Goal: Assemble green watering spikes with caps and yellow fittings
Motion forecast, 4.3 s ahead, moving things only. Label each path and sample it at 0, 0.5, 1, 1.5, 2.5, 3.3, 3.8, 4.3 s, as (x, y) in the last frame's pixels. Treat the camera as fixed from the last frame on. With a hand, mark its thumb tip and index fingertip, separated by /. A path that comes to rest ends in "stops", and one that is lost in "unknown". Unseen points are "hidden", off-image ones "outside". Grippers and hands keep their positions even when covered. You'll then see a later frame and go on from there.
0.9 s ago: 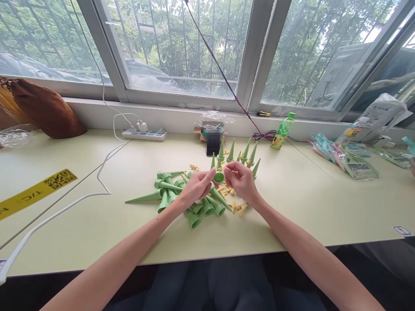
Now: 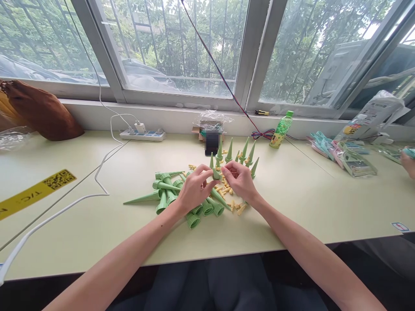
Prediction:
left hand: (219, 181)/(216, 180) (216, 169)/(216, 181) (220, 172)/(218, 185) (221, 175)/(217, 177) (219, 182)/(221, 172) (215, 166)/(222, 186) (221, 178)/(218, 186) (221, 184)/(217, 182)

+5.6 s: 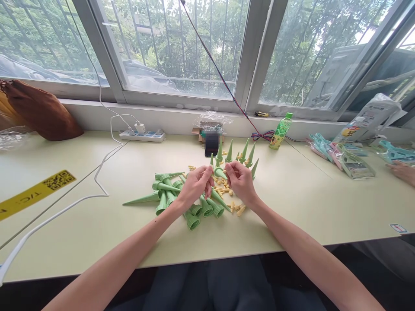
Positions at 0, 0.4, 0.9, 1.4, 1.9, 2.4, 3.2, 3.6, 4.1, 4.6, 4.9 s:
left hand: (214, 168)/(214, 177) (220, 172)/(219, 183) (220, 172)/(218, 185) (222, 180)/(215, 181) (219, 182)/(220, 176) (221, 176)/(218, 186) (224, 184)/(215, 191) (220, 185)/(216, 187) (215, 171)/(216, 183) (221, 177)/(216, 188) (221, 181)/(212, 182)

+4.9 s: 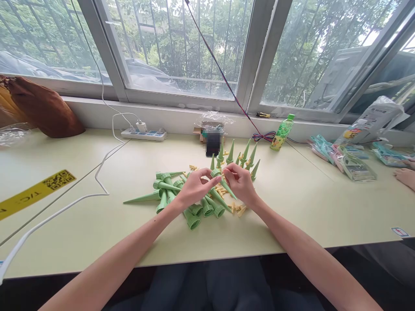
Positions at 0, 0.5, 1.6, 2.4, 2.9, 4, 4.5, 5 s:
left hand: (222, 181)/(213, 182) (220, 182)/(215, 178) (222, 174)/(222, 182) (217, 183)/(222, 175) (218, 172)/(218, 187) (217, 181)/(222, 174) (220, 174)/(219, 189) (224, 185)/(220, 183)

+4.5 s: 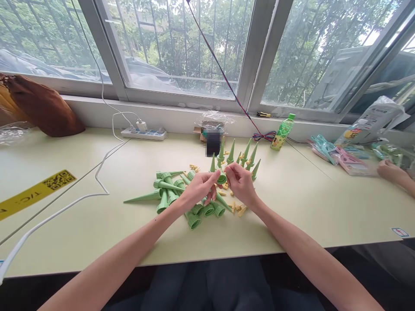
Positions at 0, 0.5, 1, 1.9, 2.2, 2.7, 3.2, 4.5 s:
left hand: (221, 174)/(219, 188) (224, 185)/(221, 183) (222, 176)/(219, 167) (224, 181)/(219, 174) (219, 181)/(221, 177) (218, 169)/(216, 177) (223, 176)/(220, 186) (219, 170)/(223, 182)

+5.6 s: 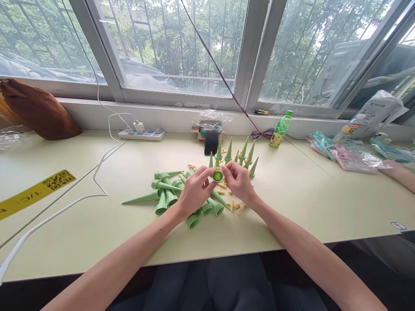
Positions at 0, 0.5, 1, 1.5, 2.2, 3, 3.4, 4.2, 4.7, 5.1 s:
left hand: (218, 180)/(218, 175) (216, 168)/(221, 185) (218, 170)/(221, 184) (220, 183)/(221, 176) (214, 172)/(216, 179) (219, 171)/(218, 186) (222, 181)/(214, 174) (214, 164)/(223, 190) (217, 169)/(220, 184) (224, 185)/(217, 186)

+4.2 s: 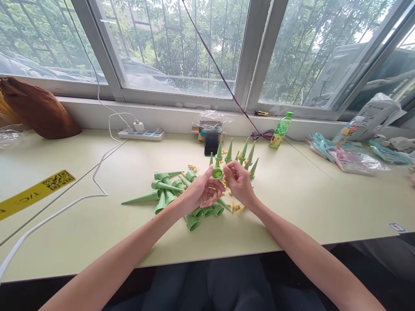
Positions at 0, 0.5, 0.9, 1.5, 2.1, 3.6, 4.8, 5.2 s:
left hand: (214, 164)/(223, 191) (217, 169)/(220, 185) (224, 185)/(217, 187) (218, 181)/(222, 170) (221, 173)/(219, 187) (216, 166)/(222, 187) (218, 183)/(223, 177) (222, 178)/(220, 169)

